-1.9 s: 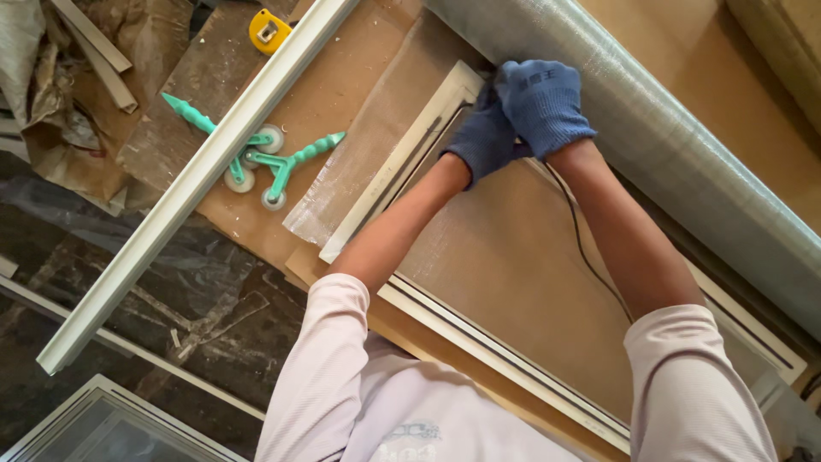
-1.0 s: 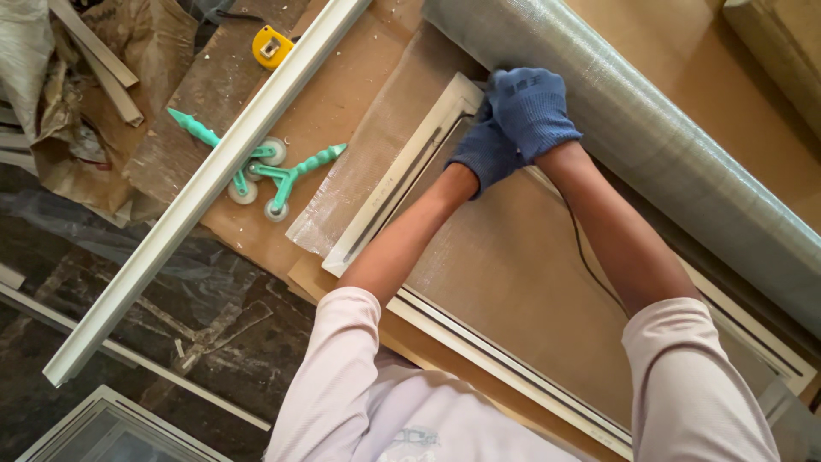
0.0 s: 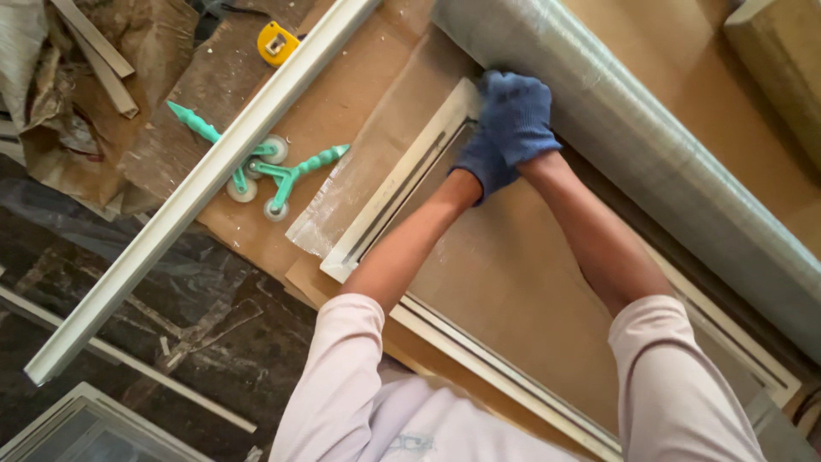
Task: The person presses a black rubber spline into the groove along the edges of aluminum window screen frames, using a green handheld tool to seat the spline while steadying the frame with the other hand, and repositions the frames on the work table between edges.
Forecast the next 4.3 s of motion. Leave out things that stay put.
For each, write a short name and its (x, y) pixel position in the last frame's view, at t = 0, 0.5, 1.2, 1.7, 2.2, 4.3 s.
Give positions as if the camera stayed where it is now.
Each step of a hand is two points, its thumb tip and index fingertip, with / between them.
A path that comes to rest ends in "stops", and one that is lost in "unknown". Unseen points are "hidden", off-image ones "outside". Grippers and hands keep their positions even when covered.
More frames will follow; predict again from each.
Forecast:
left hand: (539, 148)/(541, 116) (544, 149)/(544, 111) (544, 152)/(542, 125) (546, 148)/(546, 132) (554, 155)/(546, 109) (550, 170)/(541, 106)
right hand: (481, 77)/(482, 82) (477, 77)/(480, 84) (456, 63)/(466, 66) (450, 38)/(450, 42) (443, 44)/(451, 49) unknown

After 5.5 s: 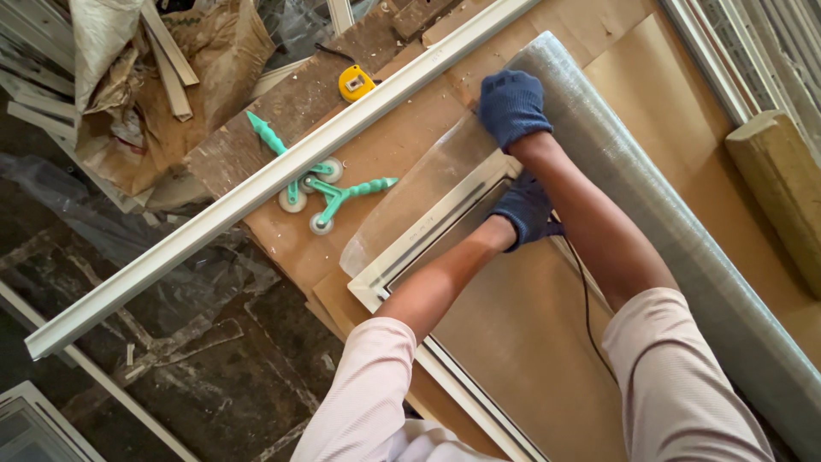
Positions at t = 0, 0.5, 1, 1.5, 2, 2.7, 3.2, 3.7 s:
white aluminum screen frame with mesh: (539, 346) (539, 346) (539, 346) (539, 346) (595, 416) (608, 449) outside outside
left hand: (576, 236)/(577, 167) (578, 232)/(580, 163) (573, 230)/(577, 174) (560, 228)/(555, 194) (550, 246)/(542, 207) (579, 300)/(568, 271) (604, 364)/(605, 335) outside
right hand: (479, 83)/(485, 83) (459, 59)/(466, 59) (421, 24)/(420, 19) (547, 236)/(550, 202) (647, 392)/(661, 378) (671, 404)/(709, 396) (659, 407)/(688, 393) (632, 429)/(647, 425)

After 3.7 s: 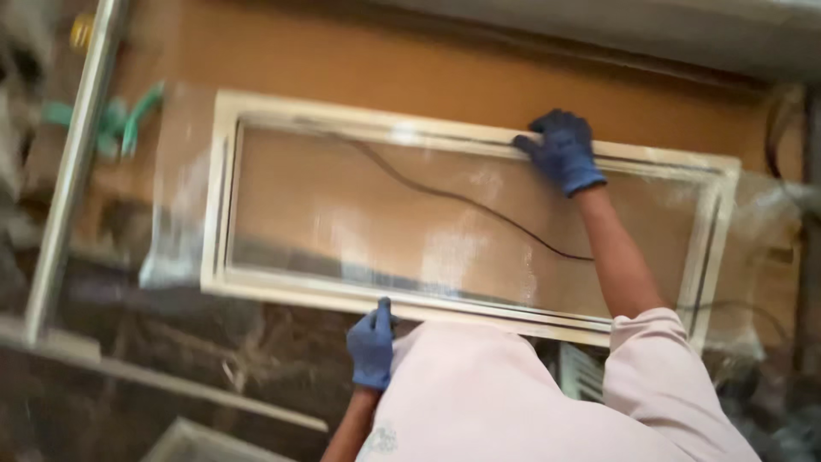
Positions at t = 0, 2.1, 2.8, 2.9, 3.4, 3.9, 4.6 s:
white aluminum screen frame with mesh: (468, 221) (458, 151) (487, 185) (498, 194) (487, 177) (475, 162) (487, 158)
left hand: (390, 295)/(393, 309) outside (513, 70)/(489, 44) (492, 75)/(480, 56) (386, 270)/(396, 237) (380, 257)/(387, 230) (374, 240)/(371, 212)
right hand: (510, 139)/(531, 128) (472, 246)/(450, 261) (437, 243)/(416, 244) (433, 250)/(415, 264) (500, 386)/(484, 387) outside (282, 182)/(281, 171)

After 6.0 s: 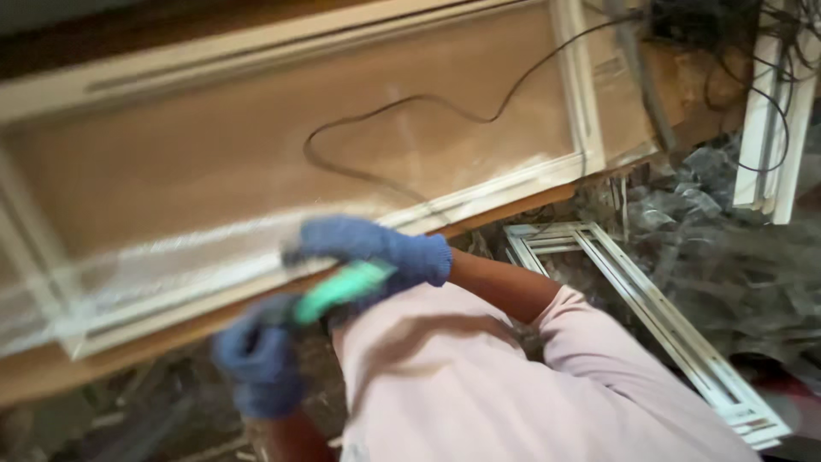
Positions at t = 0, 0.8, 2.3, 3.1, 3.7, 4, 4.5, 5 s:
white aluminum screen frame with mesh: (308, 148) (308, 148) (506, 93) (529, 97) (523, 103) (518, 104) (519, 107) (547, 118)
green spline roller tool: (340, 290) (638, 151) (607, 145) (579, 112) (557, 115) (553, 116) (537, 119) (575, 117)
left hand: (265, 302)/(276, 294) (563, 205)/(549, 203) (559, 139)/(554, 158) (544, 149)/(549, 164) (518, 154)/(524, 169) (520, 155)/(525, 168) (520, 157)/(523, 173) (525, 196)/(523, 192)
right hand: (337, 300)/(300, 250) (611, 149)/(596, 141) (580, 130)/(573, 133) (572, 141)/(564, 134) (559, 143)/(562, 132) (550, 147)/(552, 136) (538, 149)/(540, 139) (568, 144)/(559, 140)

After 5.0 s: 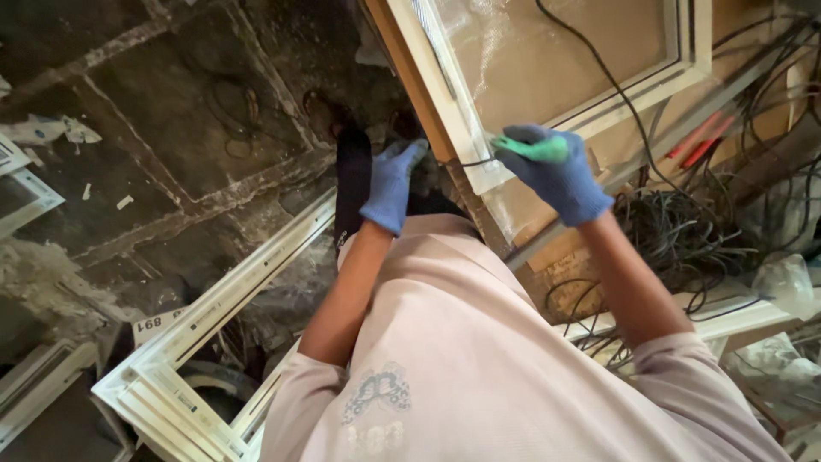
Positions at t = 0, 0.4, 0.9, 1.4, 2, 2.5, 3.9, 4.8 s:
black rubber spline: (603, 67) (603, 67) (543, 62) (533, 58) (534, 67) (532, 66) (535, 70) (526, 64)
green spline roller tool: (532, 149) (521, 200) (527, 194) (528, 175) (532, 185) (532, 194) (524, 174) (543, 185)
left hand: (416, 141)/(419, 141) (477, 182)/(473, 166) (499, 75)/(495, 73) (493, 76)/(481, 68) (491, 79)/(483, 69) (490, 78)/(483, 68) (488, 79)/(482, 69) (486, 71)/(477, 66)
right hand: (497, 154)/(500, 142) (511, 182)/(509, 168) (503, 179)/(507, 163) (498, 174)/(504, 164) (499, 179)/(506, 171) (498, 179)/(507, 170) (493, 169)/(499, 165) (504, 183)/(510, 172)

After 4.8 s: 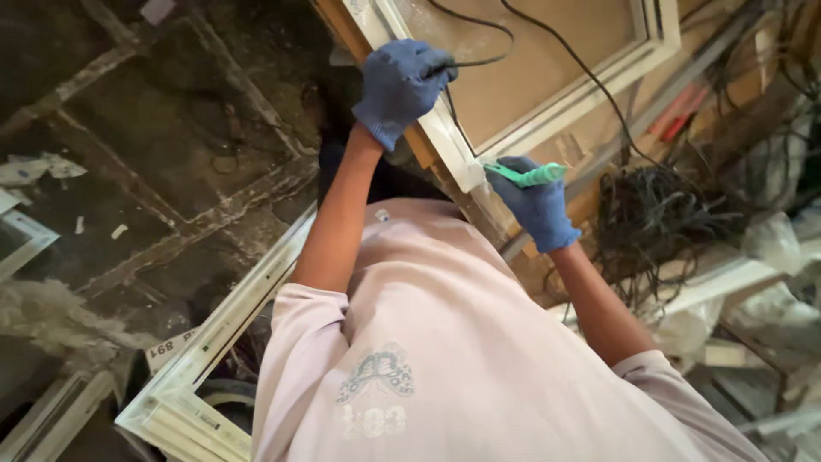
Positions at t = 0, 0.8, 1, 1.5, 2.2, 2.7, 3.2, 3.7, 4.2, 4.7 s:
white aluminum screen frame with mesh: (516, 67) (510, 51) (510, 49) (516, 51) (510, 46) (512, 54) (512, 48) (506, 35) (502, 17) outside
black rubber spline: (494, 59) (483, 57) (484, 55) (466, 101) (449, 64) stops
green spline roller tool: (526, 175) (479, 132) (483, 134) (589, 128) (480, 142) (520, 100) (482, 87) (484, 86) (460, 22) (471, 30)
left hand: (455, 69)/(446, 66) (447, 63)/(441, 52) (448, 60)/(442, 52) (468, 177)/(469, 169) (429, 84)/(406, 109) (424, 87)/(410, 112) (434, 90)/(422, 113) (418, 44)/(394, 72) outside/(363, 18) outside
right hand: (488, 177)/(492, 165) (453, 129)/(461, 126) (459, 138)/(468, 136) (536, 117)/(528, 108) (436, 152)/(432, 134) (465, 104)/(468, 94) (452, 106)/(467, 106) (449, 105)/(464, 105) (422, 47)/(439, 49) (429, 53)/(442, 54)

